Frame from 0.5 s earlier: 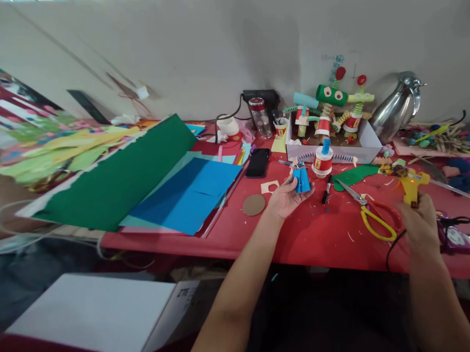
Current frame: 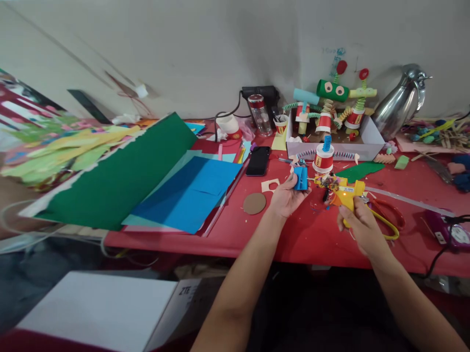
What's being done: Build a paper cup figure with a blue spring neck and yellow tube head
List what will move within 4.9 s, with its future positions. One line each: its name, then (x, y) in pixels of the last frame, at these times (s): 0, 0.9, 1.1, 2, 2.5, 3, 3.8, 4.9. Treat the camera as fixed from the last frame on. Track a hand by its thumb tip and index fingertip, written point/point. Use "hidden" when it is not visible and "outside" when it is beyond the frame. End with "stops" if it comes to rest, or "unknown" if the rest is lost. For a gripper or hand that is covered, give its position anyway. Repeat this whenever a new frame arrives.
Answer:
blue paper tube: (300, 178) (300, 179) (301, 179) (302, 179) (302, 177) (312, 176) (319, 181) (316, 180)
yellow hot glue gun: (345, 193) (334, 193) (332, 195) (393, 182) (397, 187) stops
left hand: (297, 174)/(299, 174) (299, 174)/(300, 165) (299, 174)/(300, 165) (299, 175)/(298, 168) (299, 172)/(298, 164) (308, 180)/(302, 173) (311, 186)/(307, 183) (309, 183)/(305, 178)
right hand: (340, 205)/(343, 212) (329, 208)/(329, 204) (329, 211)/(328, 205) (386, 183)/(390, 190) (309, 198)/(308, 192) (321, 186)/(319, 191) (328, 188)/(327, 191) (332, 183)/(330, 181)

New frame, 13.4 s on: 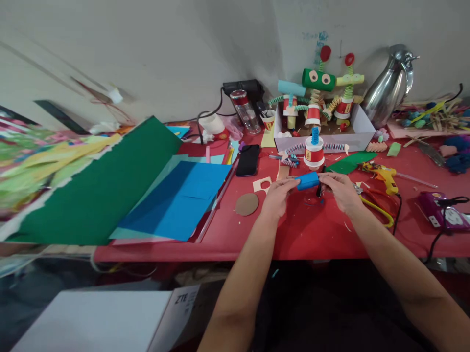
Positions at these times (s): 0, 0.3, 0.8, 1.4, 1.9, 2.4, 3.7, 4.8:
left hand: (301, 180)/(297, 182) (300, 178)/(297, 180) (304, 183)/(301, 177) (302, 181)/(303, 180) (304, 181)/(304, 182) (304, 179)/(304, 180) (300, 178)/(297, 182) (304, 180)/(303, 169)
right hand: (319, 178)/(315, 178) (318, 177)/(314, 180) (318, 175)/(315, 177) (319, 173)/(315, 179) (319, 174)/(317, 180) (317, 174)/(315, 179) (316, 175)/(315, 183) (317, 176)/(320, 167)

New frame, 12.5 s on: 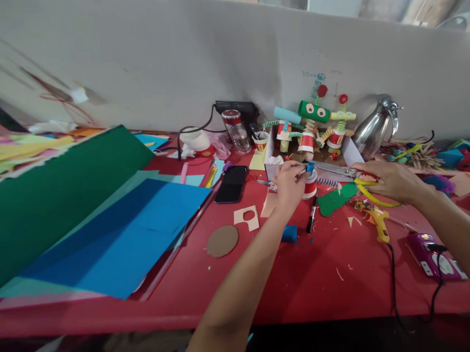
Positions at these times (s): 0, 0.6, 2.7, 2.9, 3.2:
yellow-handled scissors: (356, 176) (358, 172) (393, 176) (399, 210) (355, 234)
left hand: (304, 173)/(309, 172) (304, 172)/(308, 171) (304, 173)/(306, 167) (296, 172)/(300, 161) (290, 197)/(291, 193)
right hand: (359, 182)/(349, 169) (361, 178)/(355, 163) (381, 187)/(371, 178) (392, 220)/(377, 212) (358, 239)/(355, 237)

